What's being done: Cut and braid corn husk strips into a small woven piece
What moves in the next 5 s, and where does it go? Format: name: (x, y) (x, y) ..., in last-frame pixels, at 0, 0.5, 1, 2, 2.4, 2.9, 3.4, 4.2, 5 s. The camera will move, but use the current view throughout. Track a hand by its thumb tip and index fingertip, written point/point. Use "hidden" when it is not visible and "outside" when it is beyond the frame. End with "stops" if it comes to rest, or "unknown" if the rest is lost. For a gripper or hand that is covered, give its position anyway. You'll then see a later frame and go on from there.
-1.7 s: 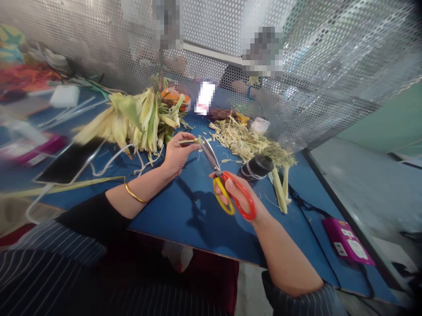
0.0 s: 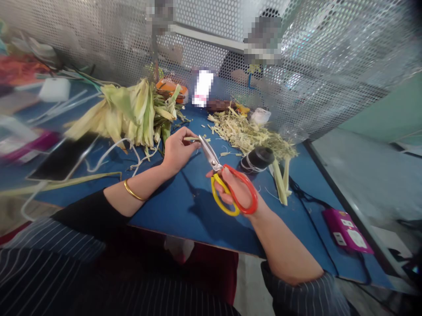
red and yellow scissors: (222, 175) (243, 160) (229, 173) (229, 173) (228, 174) (224, 172) (220, 173) (232, 168) (234, 174)
small woven husk piece: (194, 139) (196, 137) (190, 127) (197, 134) (197, 133) (196, 135) (197, 136) (203, 139) (202, 144)
left hand: (201, 144)/(196, 140) (201, 140)/(197, 137) (196, 133)/(191, 127) (201, 139)/(197, 132) (200, 138)/(197, 132) (198, 139)/(199, 136) (198, 138)/(198, 135) (204, 141)/(206, 142) (204, 144)/(206, 147)
right hand: (226, 167)/(210, 174) (241, 161)/(233, 154) (216, 177)/(218, 169) (218, 174)/(219, 173) (217, 176)/(219, 171) (216, 174)/(222, 165) (211, 175)/(218, 165) (220, 176)/(225, 160) (223, 180)/(225, 167)

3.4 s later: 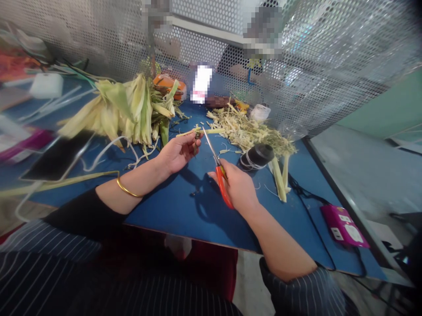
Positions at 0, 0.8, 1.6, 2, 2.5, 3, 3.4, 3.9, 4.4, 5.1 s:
red and yellow scissors: (220, 171) (231, 166) (234, 171) (234, 173) (232, 172) (227, 172) (220, 179) stops
small woven husk piece: (196, 133) (202, 137) (201, 141) (204, 147) (204, 149) (203, 140) (211, 146) (223, 161) (224, 159) (225, 156)
left hand: (197, 135)/(197, 133) (203, 138)/(205, 139) (203, 141)/(205, 145) (204, 147)/(208, 151) (205, 147)/(207, 151) (202, 140)/(202, 141) (210, 150)/(208, 146) (219, 158)/(218, 162) (223, 164)/(222, 170) (223, 160)/(223, 165)
right hand: (210, 173)/(217, 163) (220, 174)/(225, 157) (222, 178)/(225, 164) (223, 178)/(222, 169) (222, 177)/(223, 173) (224, 173)/(231, 162) (221, 170)/(222, 163) (225, 161)/(227, 165) (223, 163)/(225, 164) (223, 161)/(225, 159)

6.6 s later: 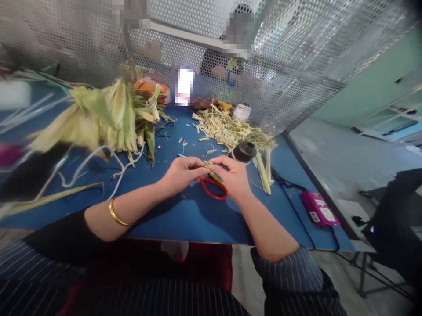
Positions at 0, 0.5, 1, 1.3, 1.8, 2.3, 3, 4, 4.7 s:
small woven husk piece: (206, 164) (220, 155) (266, 128) hidden hidden hidden hidden hidden hidden
left hand: (210, 170)/(207, 173) (208, 163)/(206, 161) (200, 161)/(202, 161) (199, 159)/(201, 158) (212, 182)/(216, 184) (212, 182)/(214, 183) (208, 176)/(211, 178) stops
right hand: (210, 166)/(208, 165) (232, 156)/(226, 155) (270, 124)/(273, 122) (220, 149)/(213, 151) (195, 140)/(189, 140) (167, 142)/(164, 142) (166, 126)/(164, 127) (182, 145)/(179, 139) (213, 128)/(209, 128)

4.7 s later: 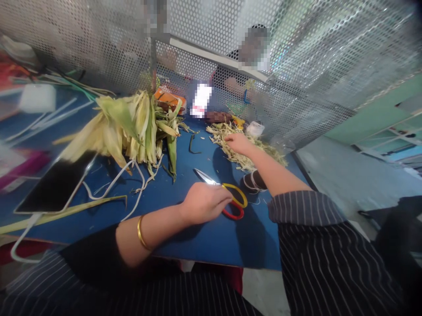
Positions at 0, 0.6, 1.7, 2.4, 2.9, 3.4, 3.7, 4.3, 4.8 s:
broad green corn husk: (119, 113) (119, 113) (119, 113) (119, 113) (117, 114) (172, 118) (235, 122) (226, 174) (212, 182)
left hand: (229, 199)/(230, 201) (230, 203)/(231, 205) (231, 207)/(230, 209) (223, 172)/(217, 171) (144, 118)/(120, 119) unknown
right hand: (229, 144)/(224, 143) (235, 162)/(231, 165) (218, 138)/(212, 135) (222, 196)/(216, 188) (220, 191)/(217, 186) (222, 190)/(217, 185) (248, 163)/(243, 154) (237, 161)/(240, 154) (236, 161)/(230, 161)

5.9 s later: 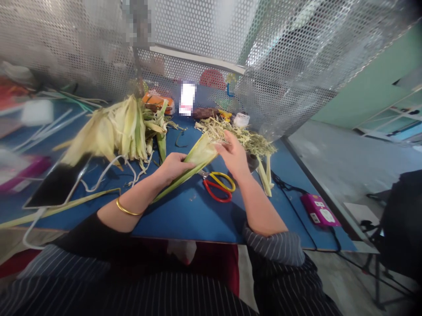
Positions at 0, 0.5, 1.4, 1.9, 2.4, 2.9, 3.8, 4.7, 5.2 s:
red and yellow scissors: (215, 183) (208, 180) (225, 171) (225, 175) (221, 177) stops
broad green corn husk: (193, 162) (181, 152) (183, 144) (188, 150) (187, 151) (185, 151) (190, 156) (188, 157) (187, 159)
left hand: (198, 166)/(197, 166) (189, 150)/(187, 155) (184, 148)/(182, 148) (187, 157)/(187, 156) (186, 154)/(185, 158) (185, 149)/(176, 155) (191, 151)/(178, 160) (190, 150)/(180, 158) (191, 153)/(188, 159)
right hand: (218, 145)/(222, 137) (221, 188)/(211, 170) (218, 181)/(220, 162) (215, 177)/(217, 166) (218, 180)/(214, 170) (209, 179)/(211, 172) (208, 181)/(212, 172) (206, 178)/(211, 177) (205, 183)/(210, 173)

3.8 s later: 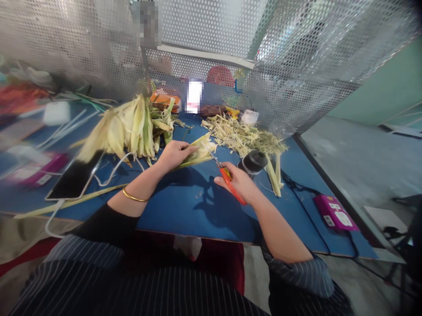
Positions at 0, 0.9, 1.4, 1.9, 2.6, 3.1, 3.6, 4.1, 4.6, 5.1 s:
red and yellow scissors: (226, 176) (224, 178) (224, 176) (224, 178) (223, 180) (233, 166) (219, 184) (207, 160) (226, 182) (216, 151)
broad green corn husk: (196, 153) (195, 153) (195, 156) (197, 158) (197, 158) (182, 152) (170, 146) (170, 146) (174, 150) (182, 151)
left hand: (197, 148)/(184, 158) (196, 147)/(187, 155) (197, 150)/(194, 156) stops
right hand: (214, 179)/(218, 169) (212, 176)/(217, 174) (211, 180)/(216, 171) (209, 176)/(216, 171) (210, 172)/(216, 176) (220, 168)/(224, 165) (217, 189)/(214, 183) (207, 161)/(207, 160) (227, 186)/(226, 179) (218, 154)/(224, 148)

